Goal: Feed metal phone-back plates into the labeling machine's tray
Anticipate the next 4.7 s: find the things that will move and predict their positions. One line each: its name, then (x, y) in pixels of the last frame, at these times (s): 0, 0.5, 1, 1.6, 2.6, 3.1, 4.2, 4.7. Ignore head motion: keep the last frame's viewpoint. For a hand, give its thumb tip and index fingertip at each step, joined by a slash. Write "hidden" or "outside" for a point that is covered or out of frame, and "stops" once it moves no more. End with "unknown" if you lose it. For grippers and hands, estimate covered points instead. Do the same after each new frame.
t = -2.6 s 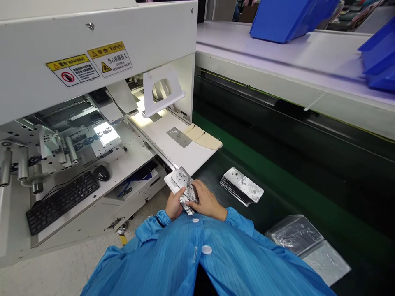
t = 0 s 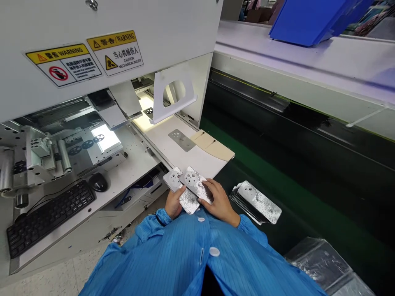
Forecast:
silver phone-back plate: (197, 184) (198, 183) (209, 171) (205, 160) (203, 158) (204, 157) (202, 154) (190, 143)
left hand: (185, 185)/(182, 175) (185, 185)/(181, 177) (181, 186)/(184, 179) (187, 189)/(189, 179) (186, 190)/(187, 179) (187, 191)/(188, 180) (186, 190)/(186, 179) (182, 187)/(185, 179)
right hand: (199, 198)/(201, 181) (200, 197)/(202, 181) (210, 182)/(212, 171) (207, 172)/(209, 162) (205, 169)/(207, 160) (198, 173)/(199, 163) (191, 174)/(194, 163) (198, 187)/(194, 183)

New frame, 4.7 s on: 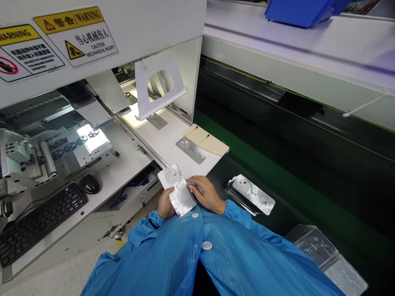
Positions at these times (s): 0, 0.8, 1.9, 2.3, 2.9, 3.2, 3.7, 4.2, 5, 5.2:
left hand: (175, 186)/(178, 177) (181, 185)/(177, 175) stops
right hand: (191, 185)/(186, 181) (192, 190)/(192, 180) (188, 200)/(189, 178) stops

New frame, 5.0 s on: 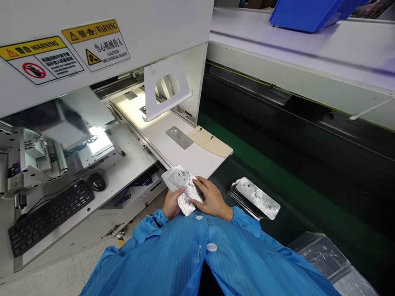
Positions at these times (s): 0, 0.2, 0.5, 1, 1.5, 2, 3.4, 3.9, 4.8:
silver phone-back plate: (186, 184) (186, 184) (186, 184) (186, 185) (185, 186) (185, 187) (194, 152) (193, 151) (192, 149)

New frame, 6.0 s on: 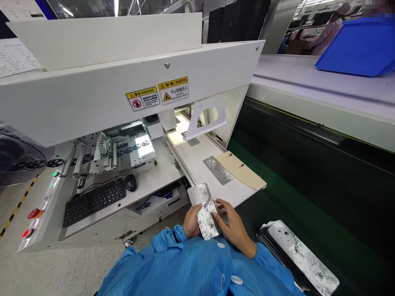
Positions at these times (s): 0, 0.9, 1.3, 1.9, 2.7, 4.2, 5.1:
left hand: (203, 203)/(211, 203) (207, 206)/(206, 198) (211, 210)/(208, 197) stops
right hand: (216, 211)/(215, 200) (219, 213)/(218, 202) (218, 213)/(217, 203) (210, 223)/(215, 201) (214, 228)/(217, 205) (213, 224)/(215, 204) (213, 224)/(215, 205)

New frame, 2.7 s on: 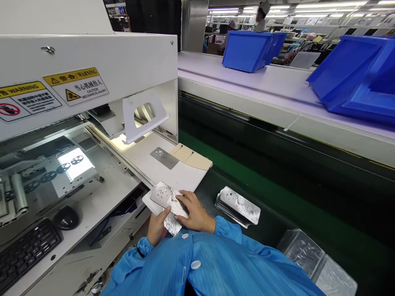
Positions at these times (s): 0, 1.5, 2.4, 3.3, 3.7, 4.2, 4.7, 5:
silver phone-back plate: (170, 200) (167, 200) (167, 200) (184, 178) (179, 172) (180, 170) stops
right hand: (176, 219)/(175, 197) (174, 216)/(173, 197) (174, 216)/(173, 197) (187, 190)/(187, 178) (183, 183)/(184, 172) (182, 182)/(183, 171) (173, 189)/(176, 176) unknown

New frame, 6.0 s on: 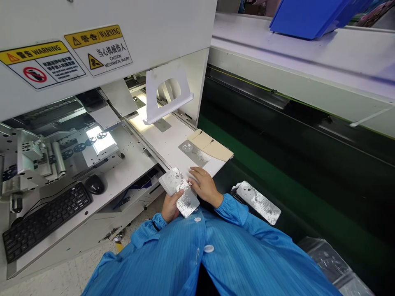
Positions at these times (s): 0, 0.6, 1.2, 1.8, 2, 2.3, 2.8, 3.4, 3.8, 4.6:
right hand: (190, 178)/(188, 172) (193, 192)/(191, 185) (193, 194)/(191, 186) (187, 203)/(188, 184) (186, 207)/(188, 183) (187, 208)/(187, 183) (189, 207)/(190, 183) stops

